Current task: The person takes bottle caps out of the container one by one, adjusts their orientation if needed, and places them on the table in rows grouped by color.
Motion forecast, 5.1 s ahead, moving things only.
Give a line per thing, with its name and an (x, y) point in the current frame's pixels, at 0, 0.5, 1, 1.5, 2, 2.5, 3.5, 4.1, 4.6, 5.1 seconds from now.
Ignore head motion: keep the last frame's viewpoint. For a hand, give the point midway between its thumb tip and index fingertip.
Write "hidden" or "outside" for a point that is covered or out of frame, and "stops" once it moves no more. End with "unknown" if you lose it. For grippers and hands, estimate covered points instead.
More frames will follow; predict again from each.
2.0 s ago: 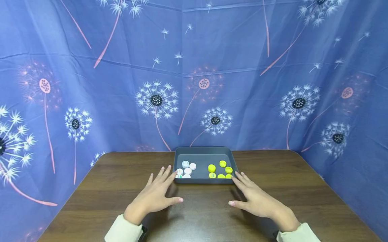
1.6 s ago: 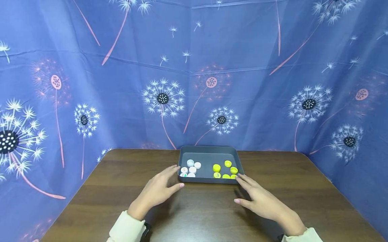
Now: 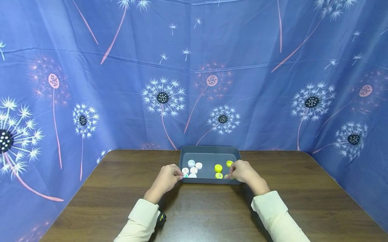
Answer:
yellow bottle cap: (227, 177) (227, 176) (228, 175) (229, 173) (233, 168) (242, 177) (246, 193) stops
right hand: (233, 179) (233, 178) (234, 179) (234, 176) (237, 168) (246, 180) (248, 197) (248, 198) (249, 192) (240, 173)

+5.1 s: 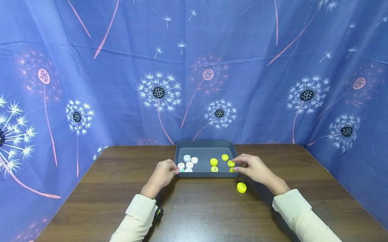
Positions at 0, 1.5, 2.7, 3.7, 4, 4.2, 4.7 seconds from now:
yellow bottle cap: (231, 163) (230, 165) (238, 160) (232, 182) (231, 186) (230, 188) (231, 189)
right hand: (237, 167) (231, 168) (239, 163) (236, 186) (235, 190) (234, 192) (235, 193)

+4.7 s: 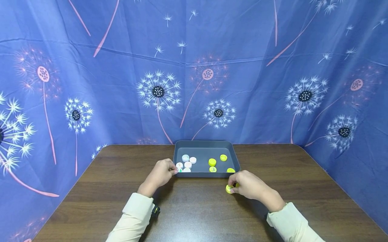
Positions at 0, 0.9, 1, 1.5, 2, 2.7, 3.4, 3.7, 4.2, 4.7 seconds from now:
right hand: (234, 192) (231, 179) (232, 174) (231, 160) (228, 158) (227, 162) (226, 164) (226, 164) (228, 160) (230, 164)

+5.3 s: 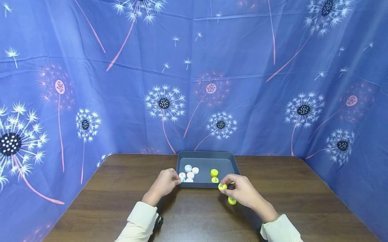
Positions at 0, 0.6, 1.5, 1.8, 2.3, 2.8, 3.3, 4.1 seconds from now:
yellow bottle cap: (222, 187) (223, 202) stops
right hand: (226, 191) (227, 206) (227, 208) (227, 208) (224, 194) (224, 177) (221, 168) (220, 175)

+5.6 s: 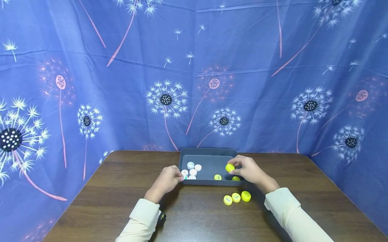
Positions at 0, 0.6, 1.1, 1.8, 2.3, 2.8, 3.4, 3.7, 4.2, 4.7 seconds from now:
yellow bottle cap: (230, 167) (242, 188) (249, 204) (250, 206) stops
right hand: (233, 169) (245, 191) (253, 209) (256, 212) (255, 213) (254, 204) (245, 173) (243, 175) (240, 178) (238, 179)

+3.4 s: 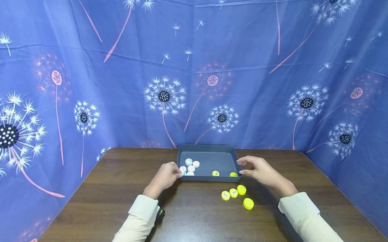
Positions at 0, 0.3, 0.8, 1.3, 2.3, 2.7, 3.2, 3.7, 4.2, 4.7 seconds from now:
yellow bottle cap: (233, 175) (233, 175) (233, 175) (231, 172) (231, 172) (231, 172) (235, 166) (236, 185) (238, 201) (238, 203)
right hand: (243, 169) (241, 171) (238, 174) (235, 175) (235, 175) (236, 174) (238, 168) (239, 187) (241, 205) (242, 207)

